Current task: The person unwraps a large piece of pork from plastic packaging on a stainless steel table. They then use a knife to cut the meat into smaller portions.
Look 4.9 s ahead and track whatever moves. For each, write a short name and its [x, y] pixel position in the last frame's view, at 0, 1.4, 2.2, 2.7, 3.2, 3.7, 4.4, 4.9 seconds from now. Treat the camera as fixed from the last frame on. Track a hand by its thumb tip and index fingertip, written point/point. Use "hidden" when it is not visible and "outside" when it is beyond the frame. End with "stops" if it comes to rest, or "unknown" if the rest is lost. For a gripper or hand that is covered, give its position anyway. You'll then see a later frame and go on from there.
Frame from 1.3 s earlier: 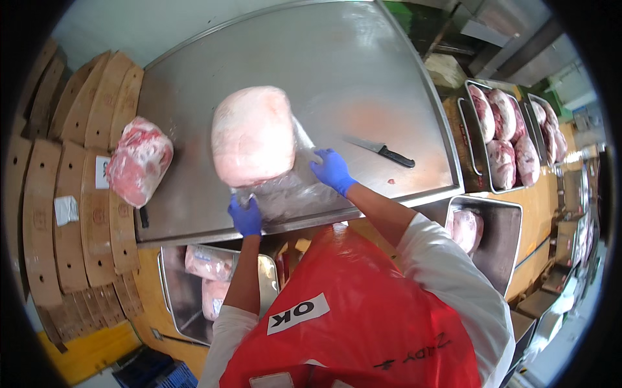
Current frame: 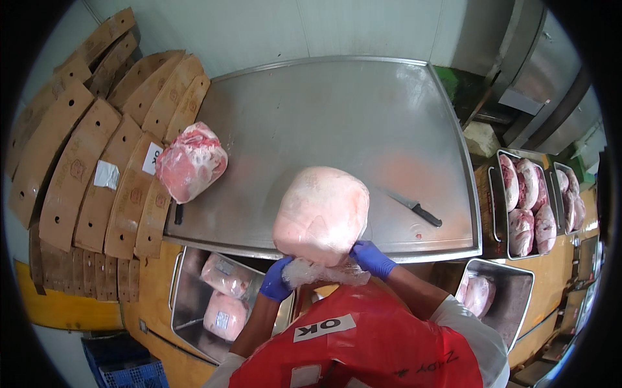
large skin-on pork leg: [321, 215] [358, 168] [365, 171] [353, 181] [357, 192] [353, 192] [353, 196] [343, 199]
clear plastic wrap: [324, 272] [293, 221] [342, 190] [342, 194] [313, 231] [321, 219] [311, 193] [282, 224]
left hand: [291, 259]/[304, 256] [192, 232]/[200, 226] [340, 148]/[336, 149] [349, 209]/[346, 204] [292, 274]/[287, 271] [296, 244]/[290, 232] [299, 140]/[294, 141] [237, 226]/[241, 229]
right hand: [350, 246]/[347, 251] [373, 178]/[393, 164] [368, 177]/[369, 173] [356, 212]/[360, 194] [348, 248]/[340, 232] [361, 204]/[365, 193] [373, 211]/[378, 191] [365, 183]/[368, 159]

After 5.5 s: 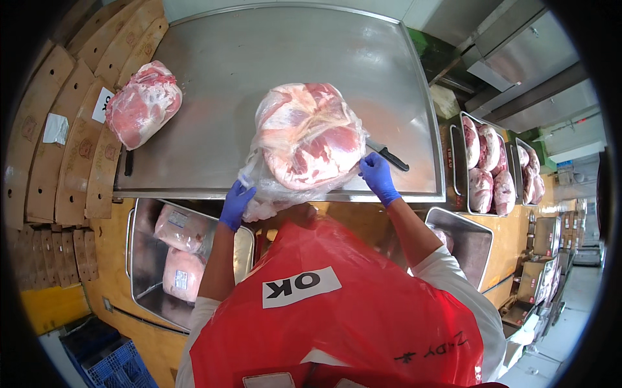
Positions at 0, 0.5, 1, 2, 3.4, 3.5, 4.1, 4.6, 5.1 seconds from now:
large skin-on pork leg: [311, 136] [307, 138] [303, 137] [266, 62] [263, 82] [263, 82] [263, 82] [263, 82] [269, 110]
clear plastic wrap: [272, 189] [299, 195] [302, 198] [276, 146] [274, 138] [273, 140] [273, 134] [272, 154] [272, 183]
left hand: [254, 188]/[251, 176] [293, 193]/[291, 186] [291, 181]/[290, 168] [236, 195]/[239, 193] [267, 167]/[260, 147] [270, 171]/[259, 153] [281, 142]/[241, 142] [268, 151]/[265, 152] [253, 190]/[258, 185]
right hand: [360, 161]/[363, 166] [365, 154]/[360, 153] [353, 140]/[343, 135] [336, 169]/[331, 173] [300, 166]/[302, 161] [296, 175]/[298, 168] [279, 168]/[274, 156] [291, 121]/[290, 122] [313, 167]/[311, 170]

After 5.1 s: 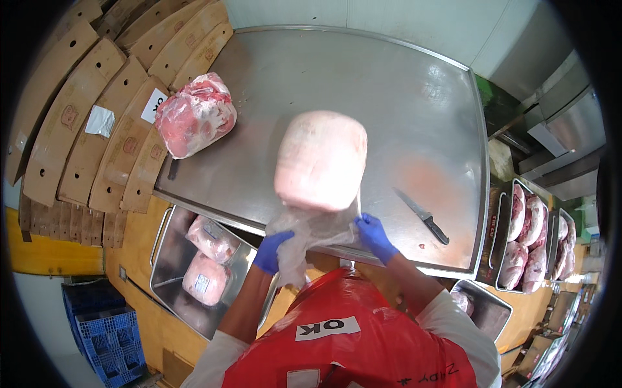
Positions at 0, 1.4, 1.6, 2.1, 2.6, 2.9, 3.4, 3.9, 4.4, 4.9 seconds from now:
large skin-on pork leg: [322, 161] [353, 148] [357, 157] [351, 150] [353, 148] [358, 144] [355, 143] [356, 146] [357, 149] [363, 158]
clear plastic wrap: [311, 231] [296, 239] [275, 231] [278, 213] [292, 207] [315, 195] [339, 181] [323, 156] [317, 192] [317, 192]
left hand: [290, 236]/[297, 231] [232, 290]/[226, 264] [201, 275]/[195, 252] [210, 273]/[204, 260] [234, 246]/[222, 231] [299, 179]/[289, 153] [329, 144]/[326, 132] [247, 126]/[239, 122] [308, 183]/[310, 174] [291, 188]/[288, 183]
right hand: [355, 222]/[353, 225] [349, 272]/[343, 273] [375, 216]/[377, 192] [392, 131]/[392, 129] [375, 92]/[372, 95] [370, 149]/[378, 139] [368, 145]/[374, 138] [453, 163]/[457, 167] [385, 139]/[385, 122] [429, 127]/[430, 128]

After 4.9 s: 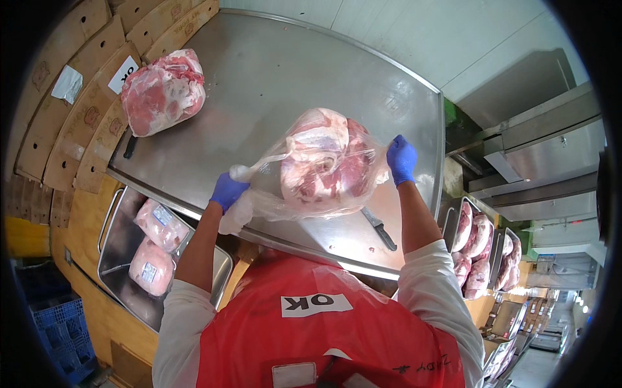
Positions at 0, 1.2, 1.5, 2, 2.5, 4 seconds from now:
large skin-on pork leg: [328, 162] [333, 174] [314, 181] [321, 184] [331, 123] [295, 100]
clear plastic wrap: [277, 189] [278, 216] [272, 226] [289, 233] [313, 182] [300, 185]
left hand: [251, 182]/[248, 176] [268, 221]/[266, 217] [249, 229]/[245, 224] [277, 213]/[280, 213] [291, 167]/[299, 161] [297, 156]/[293, 154]
right hand: [395, 141]/[394, 143] [362, 200]/[355, 197] [355, 218]/[349, 213] [348, 205]/[338, 197] [366, 154]/[359, 154] [310, 162]/[320, 150]

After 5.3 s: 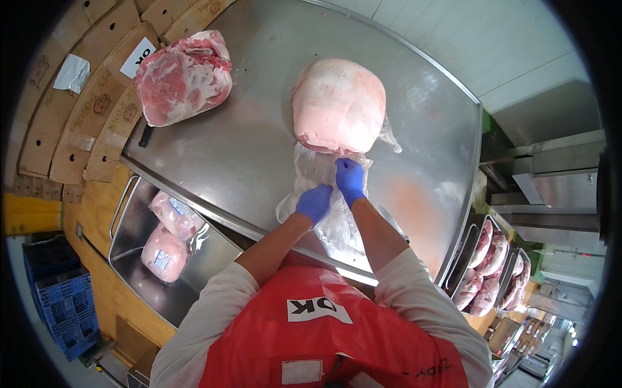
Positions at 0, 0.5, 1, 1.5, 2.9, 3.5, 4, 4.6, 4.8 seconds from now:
large skin-on pork leg: [339, 106] [343, 123] [344, 125] [367, 142] [339, 138] [344, 138] [355, 137] [356, 161] [342, 163]
clear plastic wrap: [328, 199] [315, 212] [333, 216] [322, 209] [311, 209] [315, 207] [310, 199] [312, 217] [322, 223]
left hand: [327, 196]/[329, 189] [287, 220]/[284, 207] [331, 181]/[323, 173] [267, 182]/[261, 180] [313, 183]/[300, 169] [296, 171]/[286, 156] [275, 160]/[265, 141] [282, 198]/[269, 174] [266, 187]/[253, 170]
right hand: [338, 161]/[338, 164] [327, 202]/[328, 204] [354, 167]/[357, 163] [405, 204]/[398, 209] [369, 89]/[372, 86] [414, 176]/[418, 175] [394, 148]/[391, 146] [341, 237]/[339, 225] [346, 245]/[347, 237]

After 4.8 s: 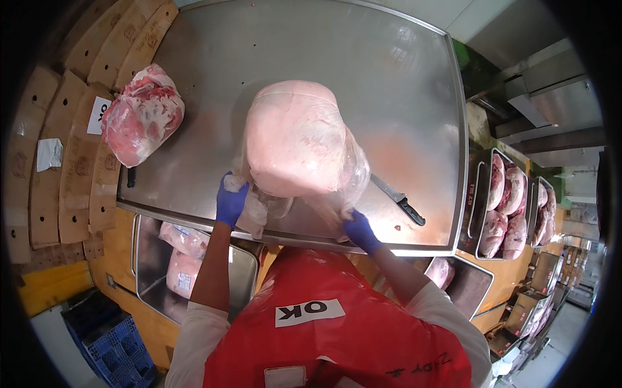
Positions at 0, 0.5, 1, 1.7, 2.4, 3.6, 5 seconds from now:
large skin-on pork leg: [295, 139] [288, 137] [299, 139] [296, 137] [292, 139] [271, 117] [268, 160]
clear plastic wrap: [311, 204] [309, 195] [331, 198] [329, 178] [322, 184] [299, 198] [244, 214]
left hand: [246, 184]/[231, 171] [252, 172]/[238, 151] [263, 177]/[259, 163] [260, 182]/[253, 167] [256, 183]/[251, 168] [286, 172]/[296, 159] [214, 177]/[228, 170]
right hand: [343, 219]/[343, 211] [339, 168]/[345, 165] [355, 208]/[365, 204] [370, 153]/[376, 150] [343, 143]/[349, 144] [304, 154]/[292, 154] [282, 114]/[276, 117]

